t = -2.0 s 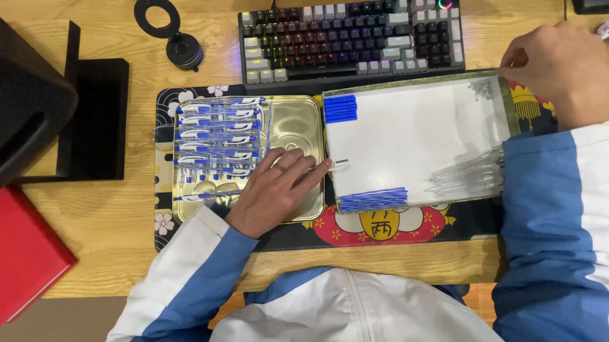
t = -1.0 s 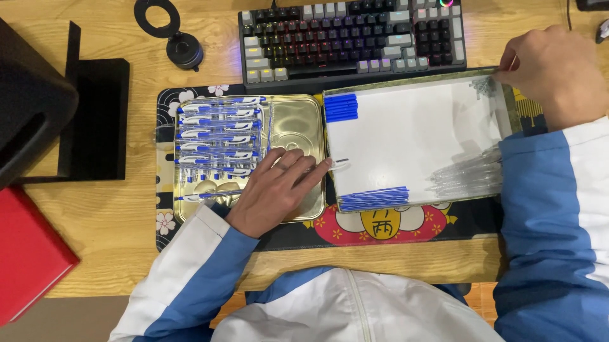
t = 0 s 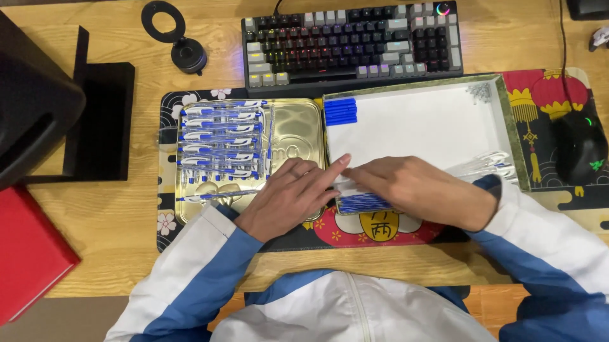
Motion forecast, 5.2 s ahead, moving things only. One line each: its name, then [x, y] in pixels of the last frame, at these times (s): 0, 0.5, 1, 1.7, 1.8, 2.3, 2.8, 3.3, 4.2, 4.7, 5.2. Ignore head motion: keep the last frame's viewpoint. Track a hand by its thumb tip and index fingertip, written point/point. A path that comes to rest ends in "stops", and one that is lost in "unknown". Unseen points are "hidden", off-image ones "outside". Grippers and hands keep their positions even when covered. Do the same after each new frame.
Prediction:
clear pen barrel with white clip: [343, 183] [464, 169] [460, 168] [460, 168] hidden hidden hidden hidden hidden hidden hidden
clear pen with white clip: [271, 132] [271, 132] [271, 132] [271, 132] [271, 132] [271, 132] [270, 127] [279, 128] [305, 185] [310, 184] [324, 170]
left hand: [336, 191]/[348, 158] [327, 174]/[338, 147] [317, 174]/[339, 147] [315, 173]/[336, 146] [315, 174]/[335, 147] [310, 170]/[324, 145] [287, 153]/[286, 134] [282, 150]/[279, 134] [314, 176]/[317, 171] [308, 181]/[318, 184] [309, 177]/[325, 163]
right hand: [363, 191]/[351, 181] [499, 187]/[475, 166] [505, 195]/[478, 179] [483, 161]/[474, 154] [461, 154]/[461, 153] [369, 151]/[391, 183] [349, 156]/[367, 176] [349, 158]/[366, 176] [345, 165]/[348, 167] [339, 174]/[329, 169] [353, 158]/[341, 149]

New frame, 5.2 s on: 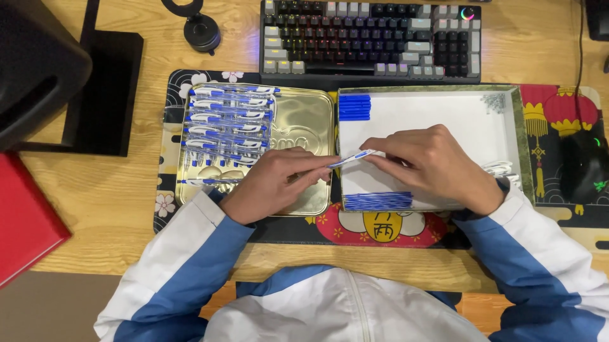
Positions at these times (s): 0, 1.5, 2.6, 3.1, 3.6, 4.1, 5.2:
clear pen with white clip: [335, 164] [330, 157] [330, 155] [324, 151] [320, 150] [320, 151] [322, 154]
blue plastic pen plunger: [364, 154] [354, 136] [349, 147] [364, 130] [358, 128] [355, 122] [351, 120]
left hand: [322, 170]/[340, 158] [328, 166]/[342, 141] [326, 163]/[340, 141] [314, 158]/[333, 138] [311, 156]/[329, 137] [311, 157]/[331, 139] [316, 158]/[333, 143]
right hand: [369, 155]/[358, 145] [345, 203]/[345, 204] [365, 135]/[376, 168] [376, 112]/[376, 142] [372, 132]/[367, 122] [371, 127]/[369, 120] [355, 138]/[351, 130]

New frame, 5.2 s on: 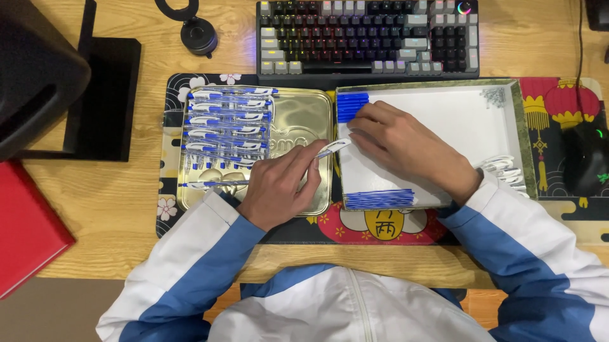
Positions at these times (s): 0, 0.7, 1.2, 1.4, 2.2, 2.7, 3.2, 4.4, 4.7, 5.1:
clear pen with white clip: [320, 155] [320, 156] [320, 155] [321, 152] [320, 152] [316, 140] [315, 139] [317, 143] [323, 153] [329, 163]
thin blue ink refill: hidden hidden hidden hidden hidden [363, 142] [371, 149] [362, 190] [380, 186] [380, 186]
left hand: [314, 158]/[331, 143] [314, 159]/[331, 144] [314, 159]/[330, 146] [314, 158]/[330, 143] [311, 154]/[333, 151] [300, 145]/[324, 136] [302, 145]/[320, 127] [307, 150]/[329, 135] [311, 153]/[337, 146] [320, 161]/[339, 164]
right hand: [353, 137]/[349, 129] [354, 135]/[351, 130] [353, 136]/[355, 136] [353, 137]/[357, 139] [353, 164]/[348, 156] [377, 149]/[371, 145] [376, 158]/[358, 146] [361, 192]/[363, 188] [359, 170]/[359, 159] [353, 172]/[351, 166]

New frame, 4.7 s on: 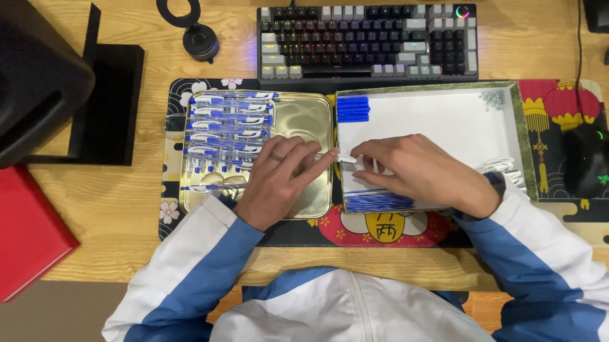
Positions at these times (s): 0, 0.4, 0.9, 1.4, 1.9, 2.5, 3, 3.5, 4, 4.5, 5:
clear pen with white clip: [322, 157] [328, 167] [329, 165] [334, 163] [333, 163] [333, 162] [333, 163] [357, 173] [375, 180] [474, 173] [478, 171]
left hand: [311, 157]/[335, 150] [319, 164]/[338, 168] [318, 160]/[338, 159] [322, 159]/[342, 157] [319, 160]/[341, 158] [319, 160]/[341, 157] [318, 159]/[341, 157] [321, 172]/[352, 165] [353, 198]/[369, 175] [340, 183]/[361, 164] [337, 181]/[360, 164]
right hand: [358, 173]/[358, 162] [352, 176]/[350, 169] [415, 148]/[414, 138] [517, 100]/[524, 105] [513, 94]/[517, 102] [523, 95]/[520, 101] [525, 85]/[523, 97] [437, 165]/[435, 141] [397, 185]/[387, 175] [514, 190]/[491, 166] [521, 199]/[502, 174]

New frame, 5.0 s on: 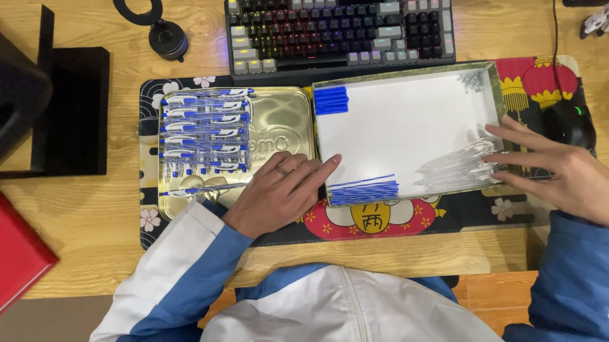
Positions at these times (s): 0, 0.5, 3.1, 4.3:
left hand: [316, 178]/[337, 159] [314, 180]/[334, 164] [318, 186]/[334, 174] [319, 183]/[330, 173]
right hand: [502, 182]/[482, 158] [362, 298]/[382, 305] outside [403, 313]/[385, 297]

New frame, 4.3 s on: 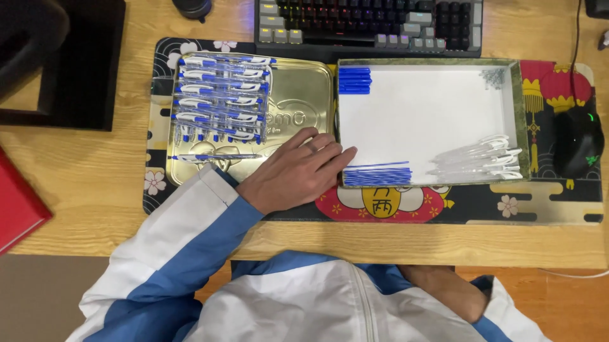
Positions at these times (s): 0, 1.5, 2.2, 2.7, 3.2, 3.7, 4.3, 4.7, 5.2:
clear pen with blue refill and white clip: [214, 157] [214, 157] [214, 157] [214, 157] [214, 157] [228, 148] [296, 109] [389, 126] [394, 112]
left hand: [339, 164]/[351, 155] [309, 157]/[328, 144] [284, 176]/[277, 177] [279, 181]/[275, 177] [263, 170]/[261, 171] [249, 160]/[249, 167] [261, 174]/[247, 172] [345, 188]/[336, 174] [341, 134]/[340, 123]
right hand: [399, 304]/[382, 288] [330, 249]/[300, 235] [330, 243]/[302, 231] [330, 243]/[301, 230] [332, 241]/[303, 230] [332, 242]/[304, 232] [337, 242]/[317, 233] [367, 176]/[364, 141] [380, 134]/[378, 122]

